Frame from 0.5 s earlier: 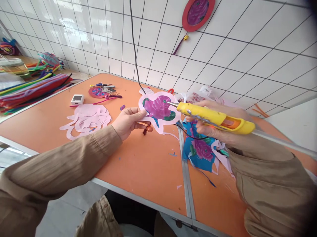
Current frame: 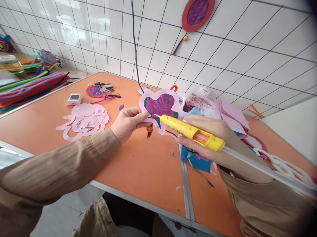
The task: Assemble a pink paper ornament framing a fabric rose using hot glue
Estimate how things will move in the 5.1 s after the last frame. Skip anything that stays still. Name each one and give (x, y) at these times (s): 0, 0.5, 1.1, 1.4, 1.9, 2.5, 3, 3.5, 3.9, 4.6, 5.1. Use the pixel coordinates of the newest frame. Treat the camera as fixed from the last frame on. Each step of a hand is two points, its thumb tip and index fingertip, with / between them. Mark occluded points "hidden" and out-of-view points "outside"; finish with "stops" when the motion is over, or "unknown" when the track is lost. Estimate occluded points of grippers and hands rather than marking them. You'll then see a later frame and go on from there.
yellow hot glue gun: (191, 132) (187, 136) (182, 140) (181, 141) (186, 141) (182, 144) (181, 145) (189, 147) (183, 147) (203, 146) (217, 121)
left hand: (153, 111)/(152, 116) (154, 112)/(153, 117) (155, 114)/(153, 119) (154, 114)/(152, 118) (152, 111)/(151, 119) (152, 113)/(149, 117) (152, 113)/(151, 117) (152, 113)/(151, 117) (152, 114)/(151, 119) (149, 111)/(150, 118) (152, 112)/(144, 121)
right hand: (175, 137)/(183, 138) (173, 141)/(177, 138) (176, 142)/(184, 145) (178, 139)/(191, 147) (179, 140)/(193, 147) (184, 137)/(193, 150) (189, 137)/(192, 151) (184, 140)/(200, 153) (184, 139)/(195, 152) (194, 137)/(198, 145) (186, 123)/(191, 120)

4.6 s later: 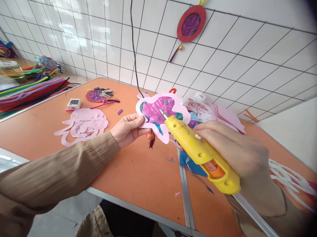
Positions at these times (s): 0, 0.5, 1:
yellow hot glue gun: (199, 151) (212, 127) hidden
left hand: (147, 117)/(148, 123) (150, 117)/(143, 126) (155, 125)/(149, 128)
right hand: (191, 142)/(195, 150) (182, 128)/(187, 126) unknown

